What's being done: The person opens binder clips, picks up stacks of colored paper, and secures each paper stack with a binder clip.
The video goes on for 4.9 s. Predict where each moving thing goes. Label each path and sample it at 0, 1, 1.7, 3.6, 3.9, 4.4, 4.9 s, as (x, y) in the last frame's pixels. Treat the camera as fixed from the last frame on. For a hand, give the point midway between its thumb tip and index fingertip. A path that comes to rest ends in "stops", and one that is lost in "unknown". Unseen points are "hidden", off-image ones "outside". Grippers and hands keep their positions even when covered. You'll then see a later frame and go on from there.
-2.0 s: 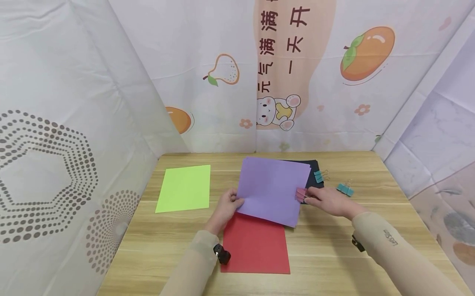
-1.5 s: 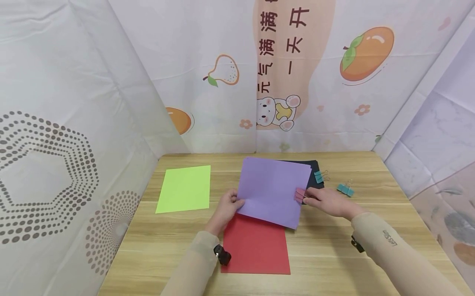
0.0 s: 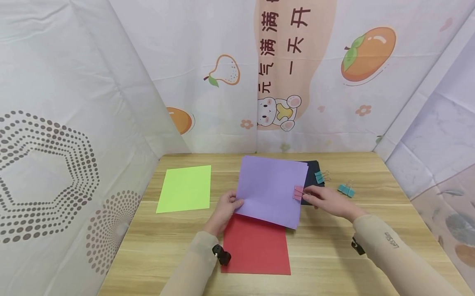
purple paper stack: (271, 192) (262, 183) (255, 178) (250, 182) stops
pink binder clip: (298, 193) (289, 181) (280, 176) (272, 178) stops
left hand: (242, 201) (236, 197) (231, 195) (221, 189) (220, 190) (220, 193) (226, 202)
right hand: (303, 197) (310, 195) (318, 198) (329, 201) (330, 201) (332, 200) (334, 200)

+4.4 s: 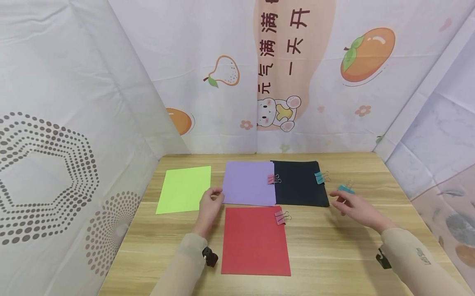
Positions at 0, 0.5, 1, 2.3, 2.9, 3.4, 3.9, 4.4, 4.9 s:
left hand: (220, 194) (226, 203) (230, 208) (232, 214) unknown
right hand: (332, 201) (334, 200) (337, 200) (346, 199) (351, 196) (354, 192) (355, 189) (352, 190) (351, 192)

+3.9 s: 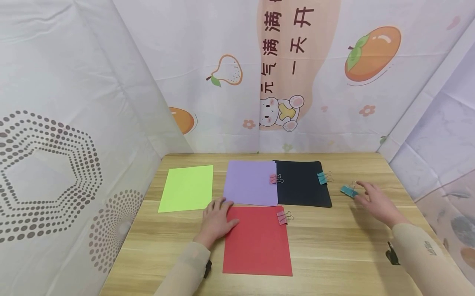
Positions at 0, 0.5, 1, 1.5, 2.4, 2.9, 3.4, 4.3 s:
teal binder clip: (349, 192) (349, 191) (349, 191) (347, 195) (346, 204) stops
right hand: (358, 190) (355, 190) (354, 192) (353, 192) (355, 203) (358, 206) (356, 208) (352, 206)

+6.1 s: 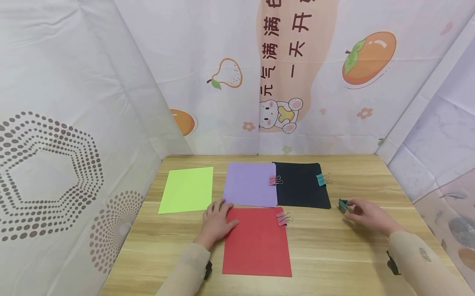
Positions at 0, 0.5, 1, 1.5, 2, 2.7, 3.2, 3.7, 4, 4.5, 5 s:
teal binder clip: (343, 206) (342, 206) (341, 206) (341, 206) (341, 206) (340, 206) (336, 208) stops

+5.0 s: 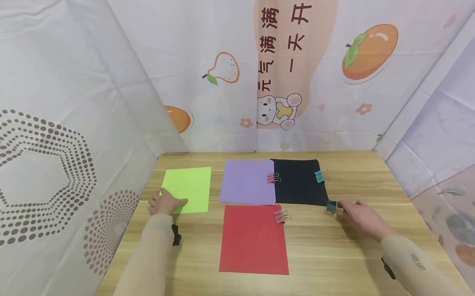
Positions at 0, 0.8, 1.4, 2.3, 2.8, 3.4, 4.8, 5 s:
teal binder clip: (332, 206) (330, 207) (330, 208) (329, 209) (328, 208) (328, 209) (314, 201) (311, 200)
neon green paper stack: (185, 190) (187, 199) (187, 201) (188, 201) (185, 203) (185, 202) (207, 180) (213, 180)
left hand: (171, 197) (166, 207) (164, 209) (167, 211) (163, 209) (150, 205) (180, 182) (187, 181)
right hand: (340, 215) (338, 214) (337, 214) (336, 215) (335, 214) (335, 215) (322, 207) (319, 206)

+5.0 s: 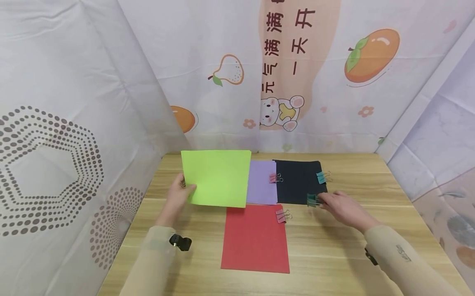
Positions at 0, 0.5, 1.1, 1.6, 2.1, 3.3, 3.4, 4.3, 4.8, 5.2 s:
teal binder clip: (312, 200) (308, 198) (303, 196) (297, 193) (294, 193) (288, 191) stops
neon green paper stack: (217, 178) (230, 181) (239, 182) (244, 185) (246, 186) (250, 187) (250, 187) (251, 188) (253, 191) (254, 191)
left hand: (190, 180) (205, 182) (214, 183) (218, 183) (221, 184) (225, 185) (225, 185) (226, 187) stops
right hand: (320, 206) (315, 205) (309, 201) (304, 199) (301, 198) (295, 196) (294, 196) stops

